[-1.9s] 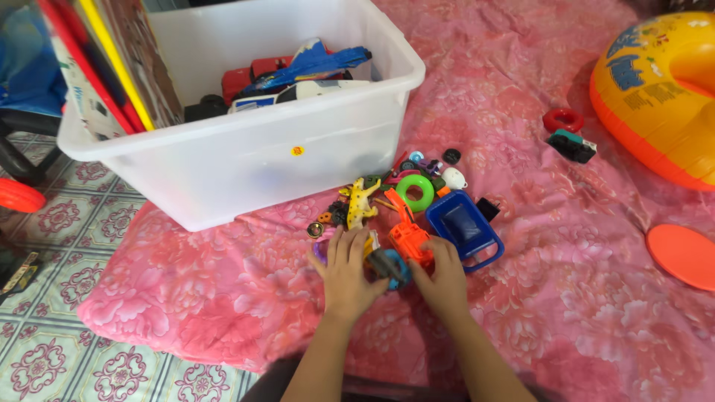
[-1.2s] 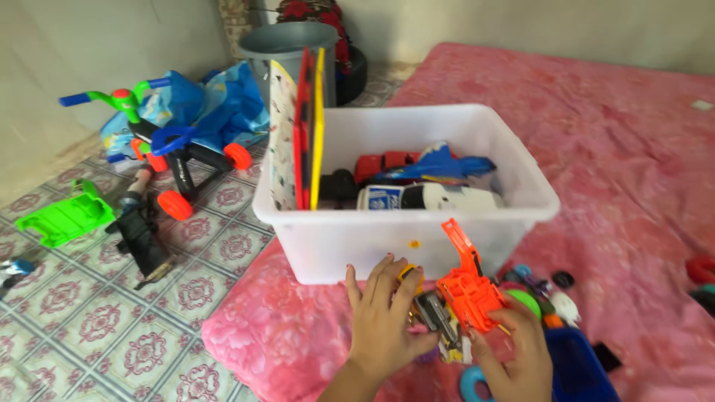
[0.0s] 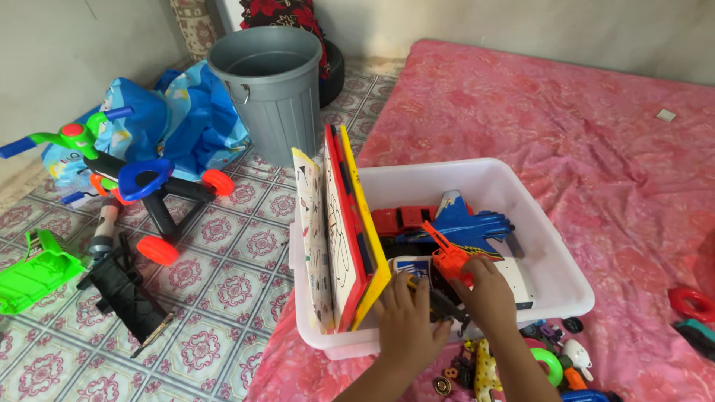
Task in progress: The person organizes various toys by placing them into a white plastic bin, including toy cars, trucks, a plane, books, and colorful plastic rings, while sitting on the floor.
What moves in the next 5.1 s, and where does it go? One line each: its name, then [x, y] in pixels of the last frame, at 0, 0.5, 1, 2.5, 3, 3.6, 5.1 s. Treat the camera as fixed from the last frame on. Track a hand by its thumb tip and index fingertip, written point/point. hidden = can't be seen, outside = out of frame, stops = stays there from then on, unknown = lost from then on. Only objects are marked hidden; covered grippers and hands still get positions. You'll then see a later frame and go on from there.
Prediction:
orange toy excavator: [451, 262] [439, 253] [423, 238] stops
yellow and grey toy loader: [438, 299] [440, 283] [463, 254] [436, 268] stops
yellow spotted toy dinosaur: [486, 372] [486, 372] [486, 372] [486, 372] [464, 357] [499, 370] [375, 262]
stack of red and yellow picture boards: [346, 229] [346, 229] [346, 229] [346, 229] [346, 229] [346, 229] [314, 226]
left hand: [447, 323]/[423, 280] [452, 309]/[426, 266] [465, 314]/[435, 267] [464, 332]/[464, 294] outside/[465, 389] [445, 395]/[451, 360] [398, 352]/[368, 295]
right hand: [453, 281]/[466, 273] [461, 292]/[462, 263] [475, 267]/[478, 252] [507, 301]/[507, 291] [468, 386]/[477, 357] [491, 394]/[520, 368] [374, 265]/[377, 251]

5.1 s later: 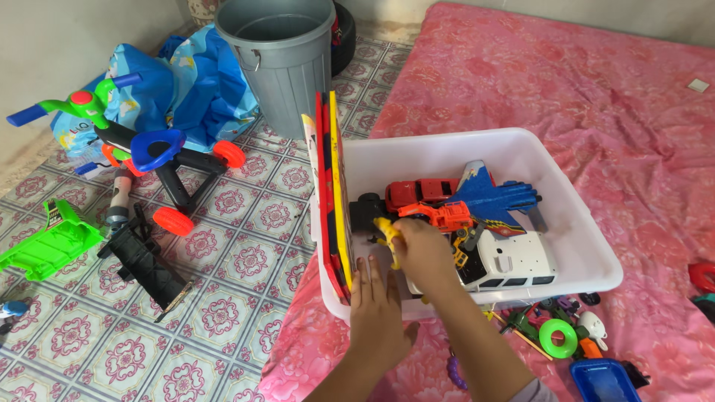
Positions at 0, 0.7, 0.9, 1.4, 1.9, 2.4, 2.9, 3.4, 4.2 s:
yellow spotted toy dinosaur: [391, 237] [379, 235] [373, 261] [382, 250] stops
purple plastic ring: [456, 372] [456, 372] [456, 372] [456, 372] [456, 372] [465, 363] [476, 365] [473, 328] hidden
small round pink toy: hidden hidden hidden hidden hidden hidden [492, 361] [496, 335] [412, 273]
left hand: [415, 324]/[387, 269] [420, 323]/[384, 265] [419, 324]/[382, 266] [420, 322]/[412, 276] [442, 381]/[450, 338] [450, 384]/[462, 332] [446, 352]/[449, 331] [464, 334]/[467, 314] [408, 280]/[401, 245]
right hand: [394, 240]/[397, 226] [385, 245]/[389, 240] [390, 251]/[389, 239] [441, 307]/[444, 284] [459, 365]/[475, 333] [474, 368]/[478, 347] [491, 372]/[509, 346] [492, 338]/[508, 307] [414, 277]/[415, 247]

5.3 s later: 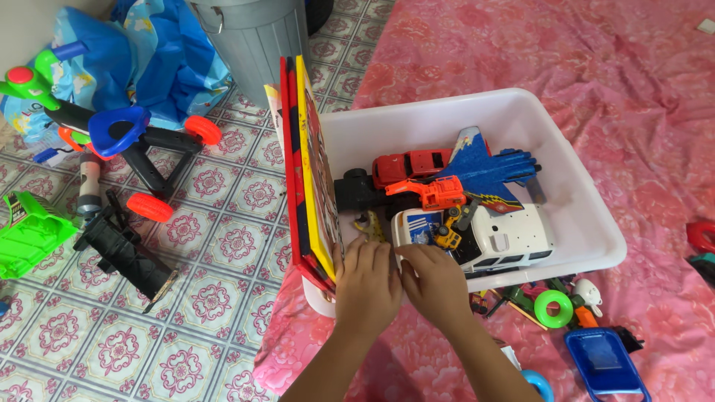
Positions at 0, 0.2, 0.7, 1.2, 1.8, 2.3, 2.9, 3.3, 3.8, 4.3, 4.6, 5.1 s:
small red and orange toy vehicle: hidden hidden [457, 318] [448, 317] [465, 303] [394, 255] [358, 266] [358, 266] [358, 266] hidden hidden hidden
green plastic ring: [553, 308] [553, 308] [553, 308] [553, 308] [553, 308] [553, 308] [553, 308] [553, 308] [536, 310] [531, 322] [414, 260] [389, 277]
dark blue toy wagon: [604, 363] [604, 363] [604, 363] [604, 363] [604, 363] [604, 363] [604, 363] [604, 363] [605, 367] [616, 323] [482, 236] [391, 235]
left hand: [394, 273]/[384, 245] [402, 293]/[402, 271] [443, 351]/[453, 318] [445, 343]/[448, 309] [455, 338]/[457, 299] [414, 311]/[377, 252] [450, 333]/[438, 277] [523, 374]/[538, 329] [536, 334]/[544, 319] [549, 359]/[556, 342] [439, 296]/[435, 274] [415, 290]/[397, 263]
right hand: [405, 263]/[398, 249] [441, 293]/[437, 280] [459, 333]/[477, 300] [458, 328]/[452, 305] [466, 326]/[475, 297] [393, 267]/[393, 238] [444, 302]/[445, 279] [537, 358]/[555, 336] [571, 371]/[576, 356] [586, 349]/[598, 335] [494, 277]/[485, 260] [432, 261]/[407, 235]

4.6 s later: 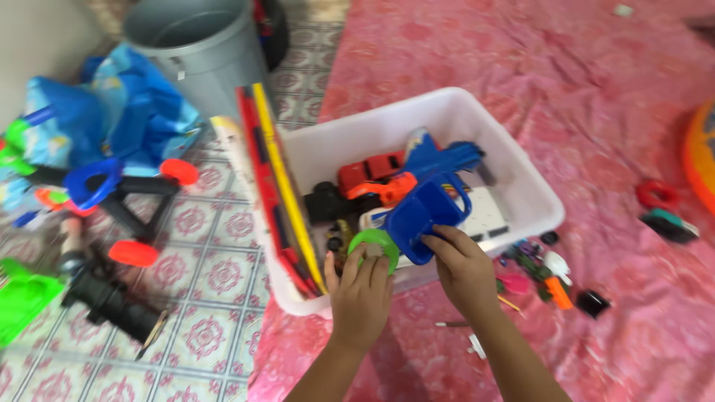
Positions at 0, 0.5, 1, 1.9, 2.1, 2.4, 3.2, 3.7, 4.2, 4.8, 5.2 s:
green plastic ring: [373, 250] [353, 272] [335, 291] stops
dark blue toy wagon: [426, 218] [354, 232] [326, 263] stops
orange plastic block: [557, 293] [557, 293] [557, 293] [542, 305] [548, 309] [531, 327] [466, 280] [379, 253] [356, 285] stops
flat pink plastic toy: [514, 283] [514, 283] [514, 283] [514, 283] [514, 283] [500, 321] [439, 268] [372, 275] [322, 280] stops
small green army truck: hidden [517, 270] hidden hidden hidden [532, 318] [423, 344] stops
green and purple toy vehicles: [532, 262] [532, 262] [532, 262] [532, 262] [532, 262] [532, 262] [532, 262] [532, 262] [532, 262] [532, 262] [522, 279]
white rounded plastic toy: [556, 265] [556, 265] [556, 265] [556, 265] [556, 265] [556, 265] [556, 265] [556, 265] [556, 265] [556, 265] [564, 302]
left hand: [391, 277]/[385, 257] [371, 275]/[352, 253] [434, 316]/[433, 288] [483, 303]/[491, 284] [481, 302]/[484, 290] [482, 316]/[486, 304] [425, 293]/[424, 268] [349, 272]/[339, 240] [435, 304]/[434, 268] [510, 310]/[510, 276] [497, 309]/[495, 284]
right hand: [438, 252]/[426, 237] [388, 248]/[362, 228] [441, 296]/[434, 270] [516, 318]/[526, 302] [525, 315]/[533, 307] [537, 331]/[544, 313] [467, 290]/[472, 257] [389, 256]/[396, 218] [450, 289]/[443, 265] [517, 301]/[536, 270] [507, 293]/[515, 266]

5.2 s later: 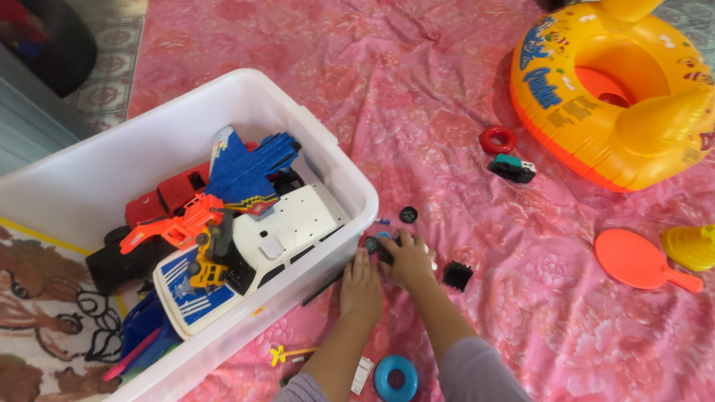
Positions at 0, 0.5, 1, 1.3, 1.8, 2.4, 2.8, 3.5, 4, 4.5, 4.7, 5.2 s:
small green army truck: [289, 367] [289, 367] [289, 367] [289, 367] [289, 367] [289, 367] [294, 358] [302, 344] hidden hidden hidden [242, 336]
green and purple toy vehicles: [385, 250] [398, 278] [355, 309] [248, 295] [197, 284] [106, 291] [106, 291] [106, 291] [106, 291] [106, 291] [106, 291] hidden
red pencil: hidden [320, 288] [287, 309] [180, 330] [134, 325] [140, 292] [140, 292] [140, 292] [140, 292] [140, 292] [140, 292] hidden
bunch of pencils: [301, 353] [301, 353] [301, 353] [301, 353] [301, 353] [301, 353] [301, 353] [322, 332] [332, 309] [332, 307] [334, 300] [189, 261]
white rounded plastic toy: [430, 259] [407, 279] [379, 304] [359, 322] [359, 322] [359, 322] [356, 319] [353, 313] [344, 312] [340, 317] [339, 313] [235, 277]
left hand: [376, 288]/[370, 261] [349, 313]/[353, 296] [282, 342]/[269, 312] [132, 336]/[117, 311] [68, 346]/[101, 323] [52, 361]/[113, 315] [248, 351]/[271, 306] [304, 355]/[288, 303] [310, 325]/[304, 300] [306, 326]/[302, 318] [307, 323]/[304, 311] [185, 304]/[191, 296]
right hand: [380, 268]/[380, 237] [387, 287]/[396, 272] [367, 297]/[335, 270] [237, 280]/[200, 262] [165, 273]/[125, 279] [164, 259]/[111, 293] [342, 288]/[300, 292] [349, 329]/[347, 306] [343, 335]/[335, 310] [342, 335]/[332, 317] [336, 333]/[330, 313] [233, 314]/[228, 275]

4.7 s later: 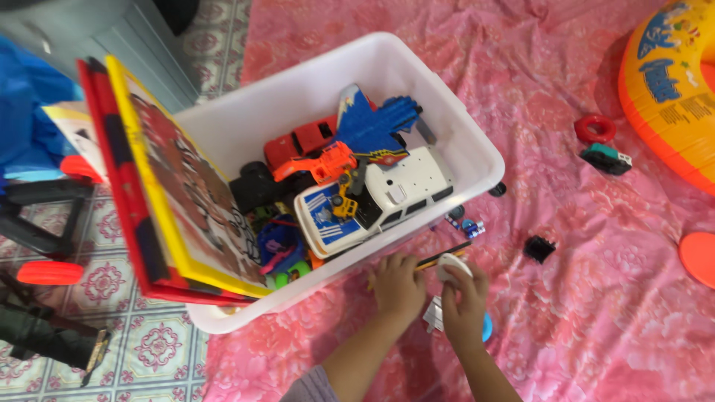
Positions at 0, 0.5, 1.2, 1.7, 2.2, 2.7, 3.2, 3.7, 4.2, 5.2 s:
small green army truck: hidden [387, 269] [281, 214] [271, 221] [262, 228] stops
bunch of pencils: [436, 259] [344, 201] [274, 194] [270, 189] stops
white rounded plastic toy: [454, 268] [405, 219] [312, 203] [284, 211] stops
white ribbed plastic piece: [435, 314] [435, 314] [435, 314] [435, 314] [435, 314] [440, 310] [431, 285] [306, 217] [282, 277] [282, 277]
light blue plastic ring: [485, 326] [485, 326] [485, 326] [485, 326] [485, 326] [471, 318] [466, 275] [330, 222] [274, 244] [274, 244]
small yellow letter K: [375, 284] [375, 284] [375, 284] [375, 284] [375, 284] [375, 284] [375, 284] [375, 284] [401, 287] [451, 292]
left hand: [418, 273]/[416, 262] [362, 234]/[364, 229] [257, 228]/[274, 212] [268, 244]/[280, 218] [415, 280]/[425, 256] [444, 332]/[437, 289] [436, 304]/[422, 260] [338, 271]/[297, 231] [382, 295]/[373, 260] [443, 280]/[444, 273]
right hand: [449, 284]/[448, 266] [405, 247]/[409, 215] [319, 201]/[309, 197] [346, 182]/[325, 174] [463, 255]/[442, 250] [456, 335]/[477, 299] [491, 281]/[471, 267] [359, 225]/[350, 216] [386, 263]/[380, 240] [489, 281]/[490, 268]

